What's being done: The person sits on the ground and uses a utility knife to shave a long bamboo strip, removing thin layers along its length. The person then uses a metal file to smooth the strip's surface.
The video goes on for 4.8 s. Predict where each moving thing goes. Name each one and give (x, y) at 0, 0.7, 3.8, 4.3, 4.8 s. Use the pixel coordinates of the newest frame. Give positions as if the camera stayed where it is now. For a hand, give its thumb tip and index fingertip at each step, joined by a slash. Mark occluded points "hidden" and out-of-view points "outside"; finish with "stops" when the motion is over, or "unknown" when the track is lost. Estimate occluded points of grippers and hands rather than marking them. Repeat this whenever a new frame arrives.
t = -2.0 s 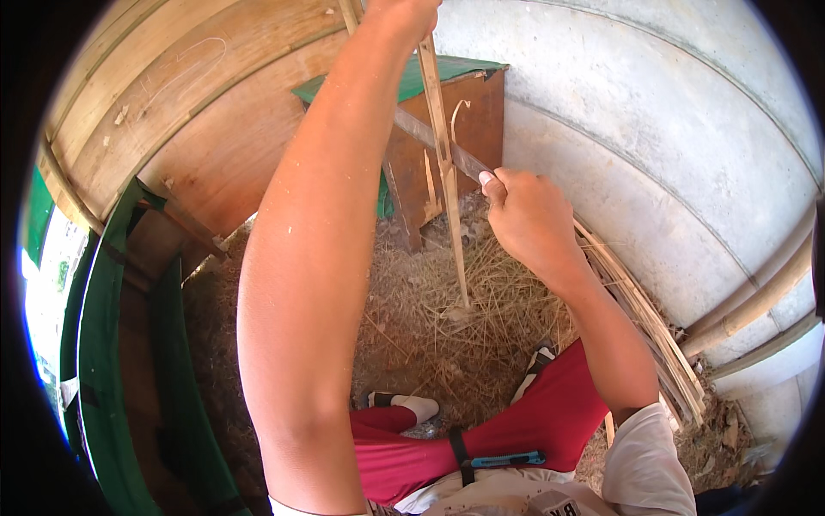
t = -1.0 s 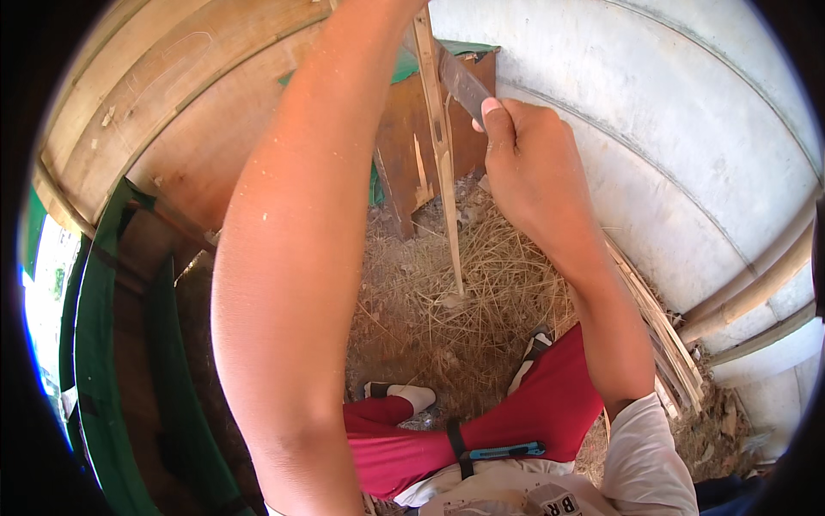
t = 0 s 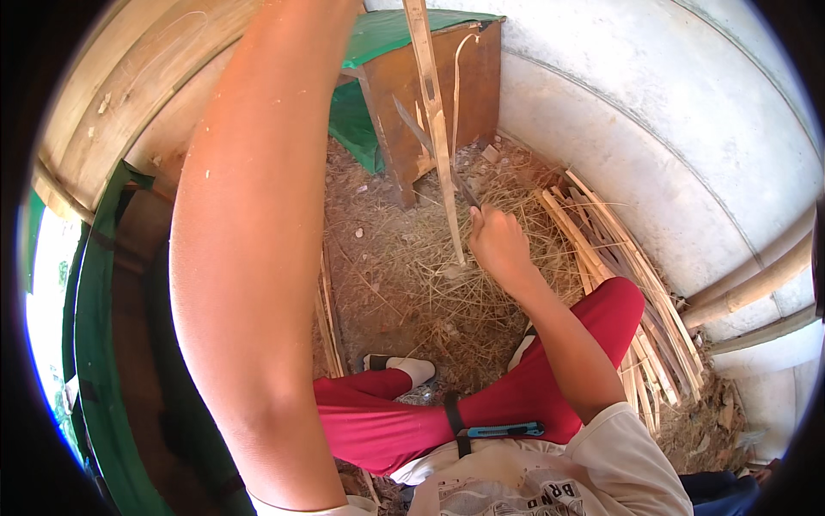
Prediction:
long bamboo strip: (436, 114) (433, 105) hidden hidden (413, 118)
long-bladed knife: (441, 160) (441, 163) (470, 260) (462, 246) (483, 276)
right hand: (475, 213)/(481, 227) (488, 186)/(497, 205) (485, 274)/(491, 294) (480, 279)/(484, 287) (501, 299)/(508, 307)

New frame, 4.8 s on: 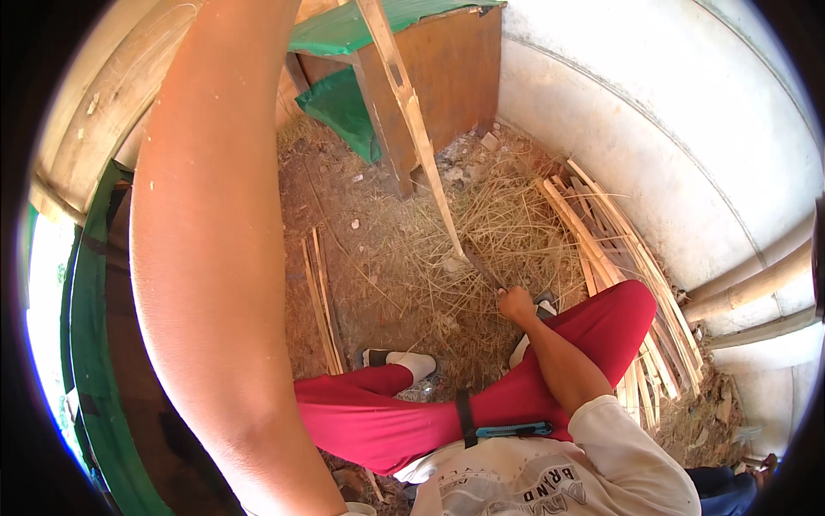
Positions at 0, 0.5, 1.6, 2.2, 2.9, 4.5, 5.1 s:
long bamboo strip: (411, 110) (379, 98) (429, 96) (427, 99) (411, 98) hidden hidden
long-bladed knife: (482, 268) (472, 213) (461, 92) (450, 70) (452, 178) (451, 221) (488, 273)
right hand: (501, 292)/(508, 300) (500, 243)/(495, 258) (512, 156)/(487, 179) (476, 137)/(469, 168) (466, 213)/(468, 237) (460, 256)/(463, 269) (498, 304)/(501, 318)

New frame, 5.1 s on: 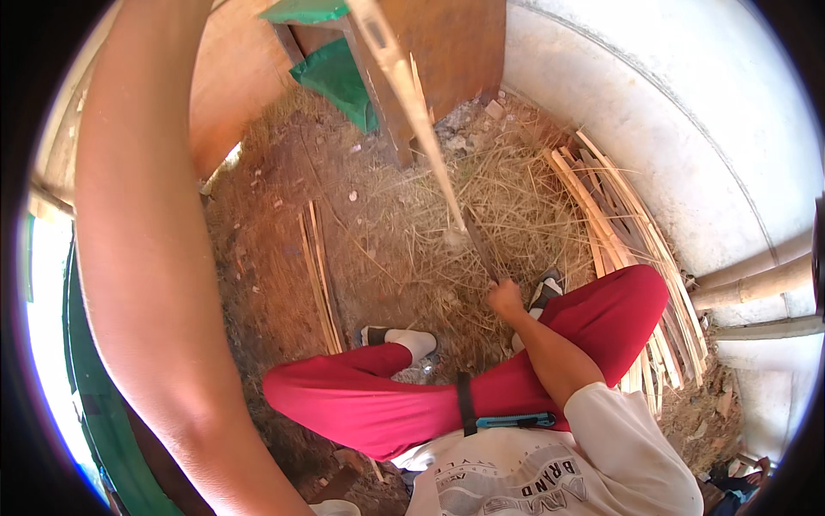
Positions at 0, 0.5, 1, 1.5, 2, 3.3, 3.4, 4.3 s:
long bamboo strip: hidden (359, 75) (360, 76) (352, 69) (343, 61) (396, 61) (389, 64) (410, 65)
long-bladed knife: (481, 249) (454, 220) (467, 218) (466, 230) (421, 106) (437, 54) (429, 53) (452, 111)
right hand: (492, 281)/(496, 295) (473, 251)/(475, 269) (486, 250)/(489, 267) (483, 258)/(487, 276) (483, 176)/(473, 194) (460, 98)/(468, 139) (465, 102)/(487, 151) (465, 150)/(467, 180)

